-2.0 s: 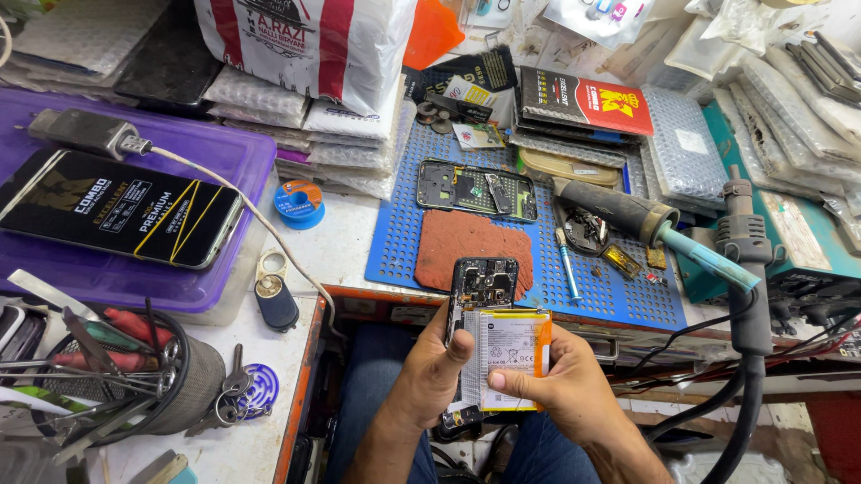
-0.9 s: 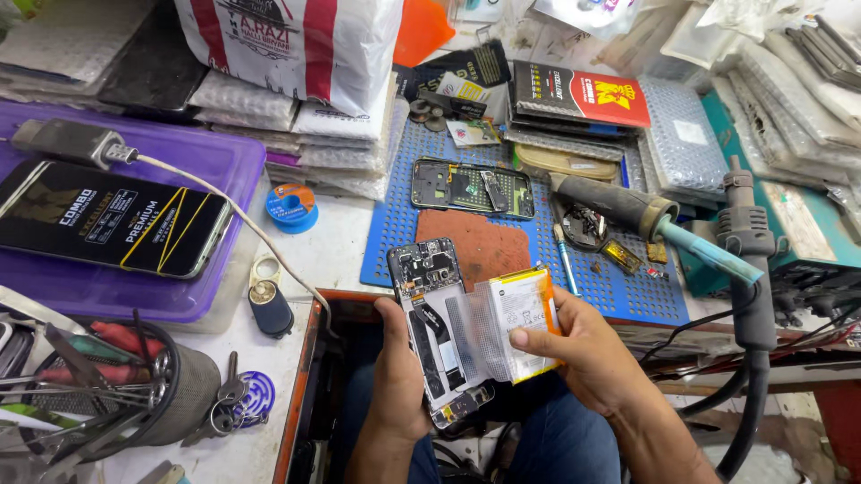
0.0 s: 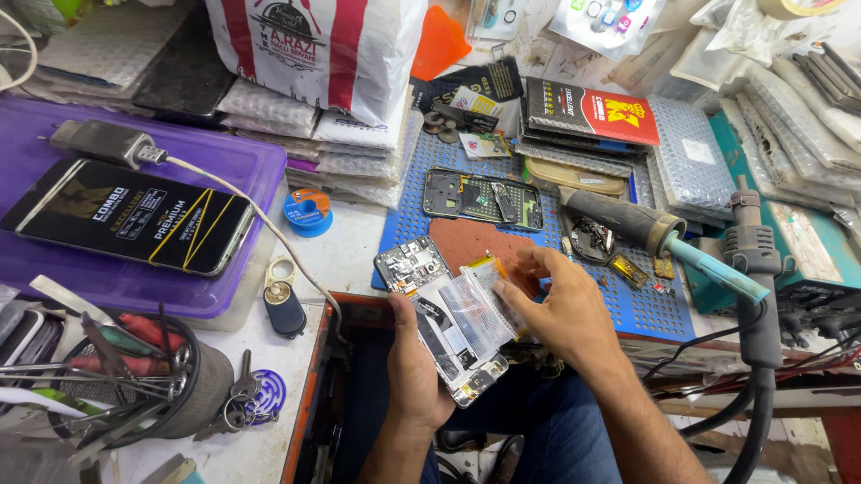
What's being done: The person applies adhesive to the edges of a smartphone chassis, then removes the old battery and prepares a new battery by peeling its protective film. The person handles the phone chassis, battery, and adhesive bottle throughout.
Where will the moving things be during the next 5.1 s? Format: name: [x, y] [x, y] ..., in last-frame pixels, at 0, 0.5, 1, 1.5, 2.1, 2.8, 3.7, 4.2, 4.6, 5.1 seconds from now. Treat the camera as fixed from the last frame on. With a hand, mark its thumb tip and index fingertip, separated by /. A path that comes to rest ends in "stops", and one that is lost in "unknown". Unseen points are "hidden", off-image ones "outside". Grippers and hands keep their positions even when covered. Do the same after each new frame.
opened smartphone chassis: [439, 320] [445, 321] [414, 267] [439, 322] [436, 320] [435, 321] [456, 327] [456, 333] [452, 325] [445, 329]
white and yellow phone battery with clear film: [492, 298] [499, 298] [498, 305] [495, 303] [494, 299] [495, 300] [517, 307] [546, 325] stops
white adhesive bottle with nozzle: hidden outside [398, 350] [524, 224] [527, 242] hidden hidden hidden hidden hidden
left hand: [392, 303]/[447, 278] [401, 303]/[455, 280] [392, 302]/[455, 283] [386, 299]/[443, 272] [382, 298]/[441, 272] [383, 297]/[442, 273] [397, 305]/[469, 282] [407, 310]/[477, 291] [415, 305]/[471, 289] [403, 309]/[464, 288]
right hand: [502, 286]/[523, 256] outside/[205, 441] [382, 374]/[362, 287] [514, 270]/[475, 229] [509, 283]/[507, 222] [293, 458]/[277, 443] [512, 276]/[490, 287] [522, 326]/[502, 298] [514, 319]/[508, 293] [521, 324]/[510, 304]

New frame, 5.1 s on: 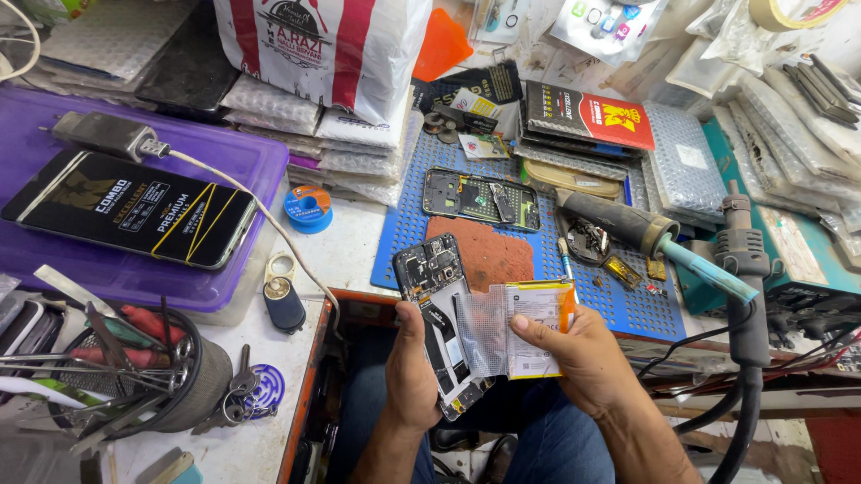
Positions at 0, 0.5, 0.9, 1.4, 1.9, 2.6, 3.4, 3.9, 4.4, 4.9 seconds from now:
opened smartphone chassis: [443, 327] [457, 336] [460, 340] [468, 349] [472, 356] [476, 363] [477, 368] [481, 372] [483, 377] [486, 379]
white and yellow phone battery with clear film: [541, 329] [546, 330] [547, 335] [548, 341] [551, 345] [555, 352] [563, 351] [578, 352] [590, 354] [603, 356]
left hand: [402, 307]/[462, 287] [422, 304]/[474, 291] [425, 304]/[483, 299] [439, 306]/[494, 309] [451, 309]/[513, 328] [462, 315]/[521, 344] [463, 319]/[515, 358] [469, 327]/[519, 364] [473, 334]/[512, 382] [470, 336]/[513, 392]
right hand: [518, 323]/[507, 303] [520, 331]/[509, 315] [525, 335]/[511, 320] [525, 346]/[510, 328] [527, 353]/[513, 333] [530, 362]/[515, 342] [542, 364]/[526, 348] [554, 365]/[537, 348] [567, 367]/[549, 351] [581, 371]/[560, 353]

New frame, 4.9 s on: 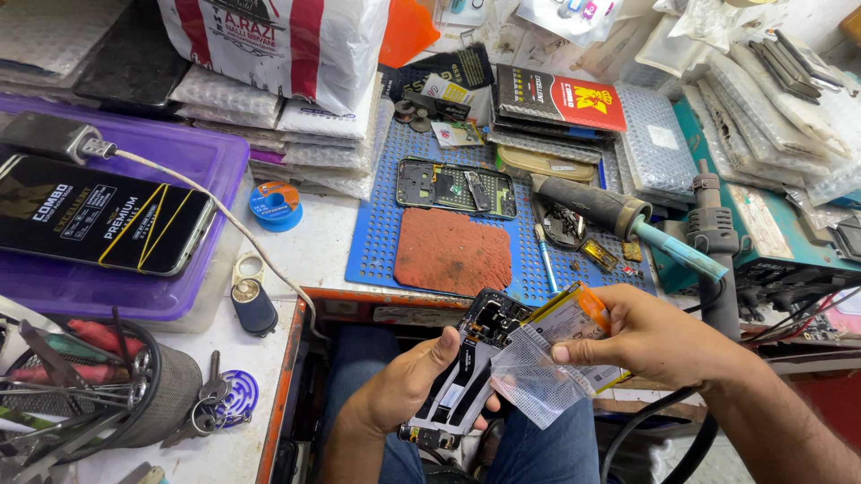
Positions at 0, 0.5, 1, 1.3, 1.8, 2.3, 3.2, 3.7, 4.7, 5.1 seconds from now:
opened smartphone chassis: [465, 370] [465, 372] [450, 334] [426, 267] [407, 262] [416, 266] stops
white and yellow phone battery with clear film: [580, 340] [588, 342] [623, 361] [588, 342] [550, 356] [573, 388] [573, 423] [572, 429] [557, 408] [551, 411]
left hand: [447, 328]/[494, 381] [447, 332]/[493, 376] [402, 295]/[466, 296] [418, 247]/[409, 227] [419, 251]/[344, 216] [535, 419]/[539, 394] [525, 441]/[533, 426] [531, 455]/[537, 435] [511, 426]/[519, 415] [511, 435]/[511, 421]
right hand: [558, 356]/[538, 339] [566, 360]/[548, 342] [607, 364]/[590, 337] [585, 337]/[564, 315] [557, 349]/[536, 326] [577, 388]/[568, 363] [567, 417]/[559, 400] [571, 417]/[556, 398] [558, 397]/[541, 378] [558, 398]/[534, 377]

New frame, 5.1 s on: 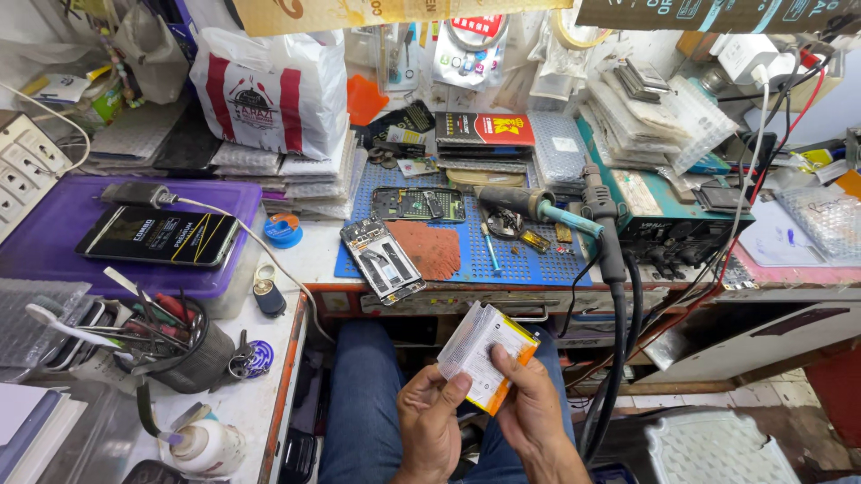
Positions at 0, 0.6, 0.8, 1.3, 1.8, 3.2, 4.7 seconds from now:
white and yellow phone battery with clear film: [496, 359] [496, 354] [493, 355] [489, 347] [471, 337] [484, 349] [492, 355]
left hand: [463, 378]/[464, 368] [484, 377]/[483, 369] [483, 376]/[480, 365] [480, 380]/[483, 374] [457, 362]/[462, 348] [441, 356]/[448, 336] [466, 386]/[460, 349]
right hand: [502, 349]/[486, 338] [501, 347]/[497, 336] [502, 345]/[498, 331] [496, 336]/[488, 333] [476, 328]/[469, 322] [498, 338]/[476, 317] [483, 361]/[492, 328]

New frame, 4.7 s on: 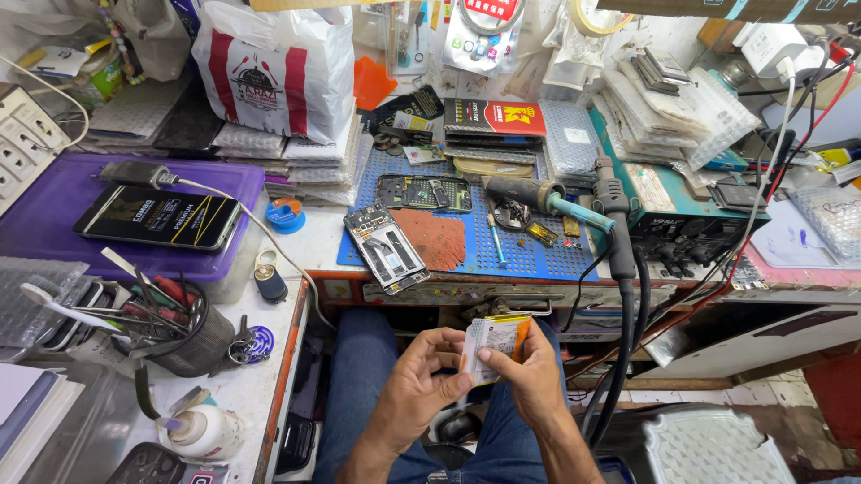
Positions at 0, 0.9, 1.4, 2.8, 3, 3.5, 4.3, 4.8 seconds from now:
white and yellow phone battery with clear film: [495, 348] [513, 399] [513, 405] [530, 430] [531, 428] [536, 427] [546, 354] [531, 341]
left hand: [469, 379]/[463, 342] [472, 389]/[462, 342] [461, 378]/[466, 349] [471, 403]/[478, 385] [473, 399]/[478, 384] [476, 403]/[476, 396] [453, 327]/[453, 315] [463, 331]/[464, 286]
right hand: [486, 354]/[495, 321] [506, 409]/[526, 412] [503, 414]/[526, 418] [522, 446]/[541, 445] [525, 442]/[543, 441] [527, 443]/[548, 439] [528, 357]/[541, 338] [526, 337]/[528, 299]

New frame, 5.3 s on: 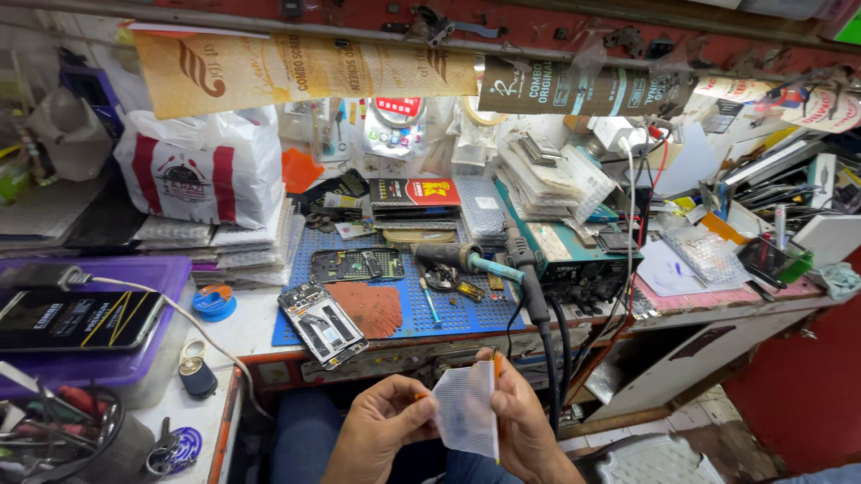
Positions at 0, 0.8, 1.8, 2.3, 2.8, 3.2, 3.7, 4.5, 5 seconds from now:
white and yellow phone battery with clear film: [478, 406] [463, 371] [461, 380] [460, 376] [460, 386] [460, 389] [471, 391] [443, 392] [447, 389]
left hand: [426, 405]/[426, 401] [445, 379]/[434, 372] [447, 392]/[448, 361] [447, 404]/[450, 356] [448, 413]/[448, 362] [449, 417]/[448, 364] [445, 413]/[415, 346] [437, 378]/[427, 372] [439, 388]/[430, 375]
right hand: [490, 394]/[474, 358] [483, 360]/[469, 347] [480, 369]/[465, 350] [481, 370]/[466, 354] [476, 381]/[471, 360] [481, 382]/[475, 360] [489, 382]/[482, 358] [455, 407]/[458, 391] [473, 407]/[468, 383]

